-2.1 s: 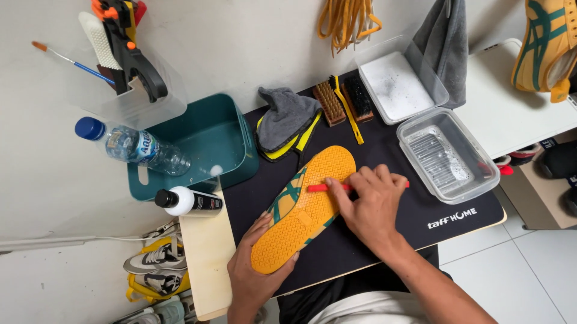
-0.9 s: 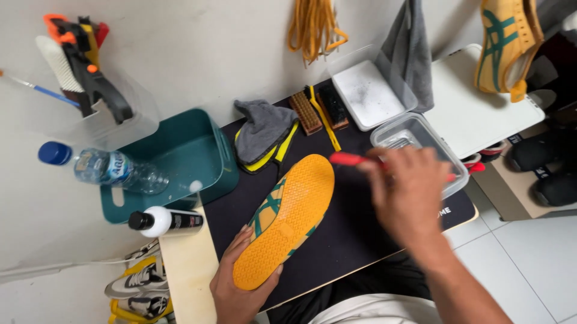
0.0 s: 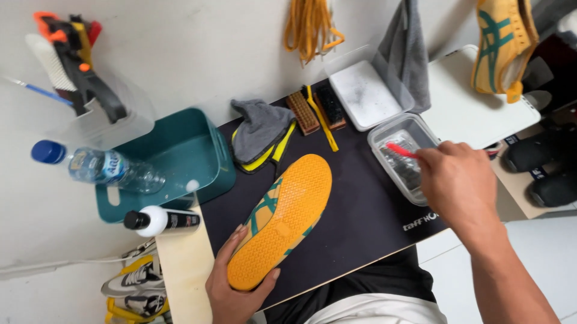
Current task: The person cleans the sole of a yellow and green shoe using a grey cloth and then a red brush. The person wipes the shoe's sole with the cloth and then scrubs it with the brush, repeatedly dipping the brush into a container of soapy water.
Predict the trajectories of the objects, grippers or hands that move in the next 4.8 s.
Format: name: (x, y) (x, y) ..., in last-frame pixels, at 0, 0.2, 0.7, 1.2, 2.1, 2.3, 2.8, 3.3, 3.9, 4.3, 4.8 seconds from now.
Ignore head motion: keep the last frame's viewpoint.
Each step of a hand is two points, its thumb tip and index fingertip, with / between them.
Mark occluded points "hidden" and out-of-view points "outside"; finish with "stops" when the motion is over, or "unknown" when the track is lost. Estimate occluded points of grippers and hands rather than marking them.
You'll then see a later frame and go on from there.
red toothbrush: (439, 164) (436, 159) (331, 197) (327, 212) (323, 181) (323, 169) (314, 178) (317, 186) (319, 189) (318, 180) (314, 185)
right hand: (427, 159)/(418, 157) (417, 156)/(408, 149) (305, 199)/(316, 205) (301, 214)/(306, 217) (294, 192)/(305, 193) (296, 183)/(307, 183) (287, 197)/(301, 196) (289, 200)/(307, 202) (289, 201)/(303, 202) (289, 200)/(302, 194) (289, 208)/(299, 198)

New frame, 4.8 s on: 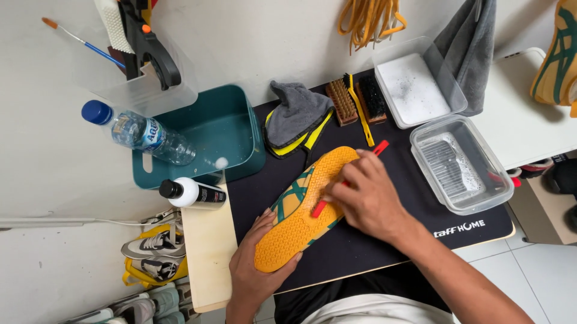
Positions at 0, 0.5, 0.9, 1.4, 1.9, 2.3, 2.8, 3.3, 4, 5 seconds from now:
red toothbrush: (350, 179) (360, 175) (357, 183) (364, 173) (368, 162) (361, 169) (364, 159) (362, 145) (349, 140) (351, 150)
right hand: (320, 198)/(332, 190) (330, 193)/(341, 185) (327, 202)/(339, 194) (333, 190)/(344, 183) (339, 172)/(346, 167) (331, 190)/(338, 181) (333, 178)/(345, 172) (331, 158)/(342, 154) (319, 158)/(331, 152) (320, 165)/(336, 165)

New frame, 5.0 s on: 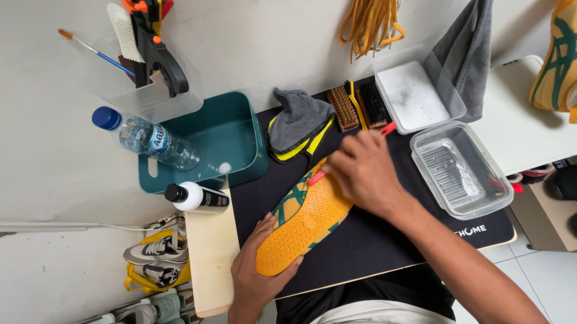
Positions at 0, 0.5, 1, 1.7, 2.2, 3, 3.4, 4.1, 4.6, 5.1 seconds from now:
red toothbrush: (352, 154) (357, 169) (357, 157) (456, 156) (481, 173) (362, 155) (366, 149) (359, 160) (360, 164) (354, 167)
right hand: (321, 169)/(337, 169) (324, 182)/(336, 180) (328, 169)/(340, 169) (413, 146)/(428, 146) (450, 170)/(461, 178) (333, 165)/(346, 165) (332, 164)/(348, 162) (325, 183)/(339, 178) (326, 185)/(338, 181) (321, 187)/(331, 185)

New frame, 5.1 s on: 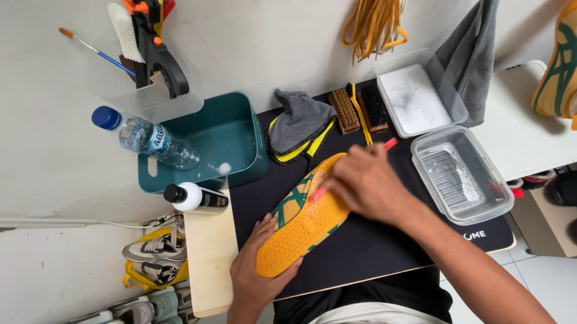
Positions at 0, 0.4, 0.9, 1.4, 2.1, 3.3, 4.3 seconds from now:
red toothbrush: (352, 170) (355, 169) (356, 171) (358, 170) (369, 167) (356, 188) (349, 184)
right hand: (320, 189)/(330, 187) (321, 179)/(338, 182) (322, 180)/(336, 182) (323, 177)/(340, 180) (337, 173)/(355, 177) (326, 203)/(342, 202) (316, 194)/(331, 197)

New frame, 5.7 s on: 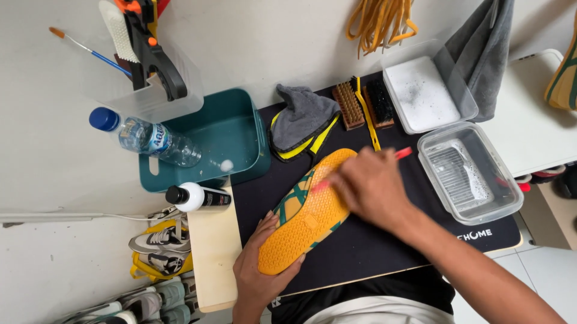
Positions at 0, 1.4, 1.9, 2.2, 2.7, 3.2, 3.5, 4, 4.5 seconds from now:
red toothbrush: (362, 170) (375, 165) (382, 163) (378, 168) (382, 168) (376, 158) (366, 165) (365, 156) (369, 155)
right hand: (328, 178)/(339, 181) (336, 175)/(354, 177) (347, 168)/(363, 171) (337, 182)/(352, 182) (345, 170)/(363, 175) (338, 163)/(357, 169) (327, 172)/(348, 176) (332, 160)/(349, 168) (331, 158)/(351, 167)

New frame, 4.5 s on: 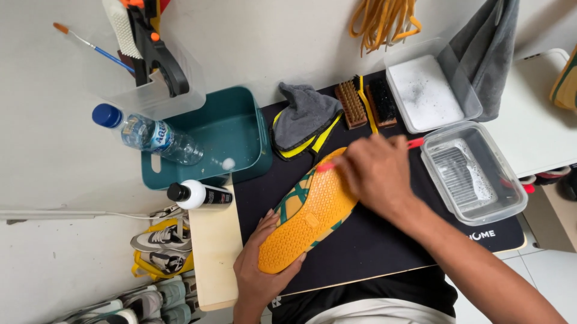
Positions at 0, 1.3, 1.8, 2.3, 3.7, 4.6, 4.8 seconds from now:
red toothbrush: (371, 155) (373, 149) (371, 165) (371, 173) (373, 156) (369, 174) (374, 174)
right hand: (332, 157)/(353, 167) (338, 147)/(358, 158) (335, 171)/(356, 175) (337, 180)/(350, 183) (339, 155)/(358, 167) (342, 172)/(345, 175) (344, 174)/(348, 170)

